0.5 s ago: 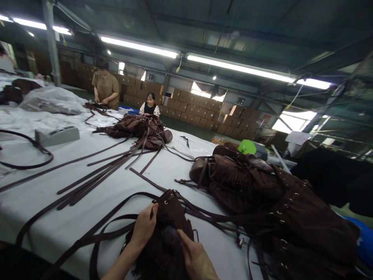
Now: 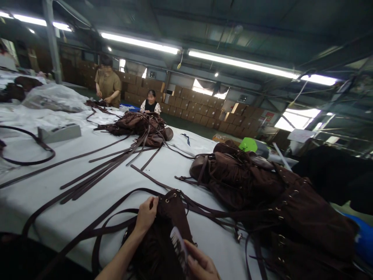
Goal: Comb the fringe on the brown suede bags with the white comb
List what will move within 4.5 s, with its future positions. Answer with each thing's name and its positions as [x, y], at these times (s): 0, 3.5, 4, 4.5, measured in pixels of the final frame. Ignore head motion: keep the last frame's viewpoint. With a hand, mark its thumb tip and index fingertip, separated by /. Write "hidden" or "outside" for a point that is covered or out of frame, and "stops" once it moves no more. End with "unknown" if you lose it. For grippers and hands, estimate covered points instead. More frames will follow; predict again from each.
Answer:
brown suede fringed bag: [163, 237] [146, 220] [153, 218] [144, 225]
left hand: [155, 198]/[156, 203] [183, 221]/[184, 222] [186, 228]/[194, 224] [172, 258]/[176, 218]

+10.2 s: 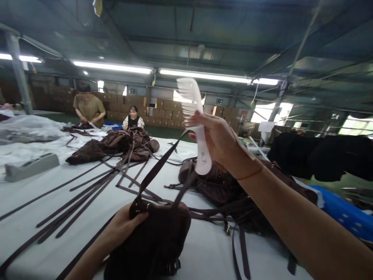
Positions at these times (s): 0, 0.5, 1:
white plastic comb: hidden [249, 178] [186, 229]
left hand: [150, 209]/[150, 209] [147, 201]/[148, 203] [142, 213]/[140, 214]

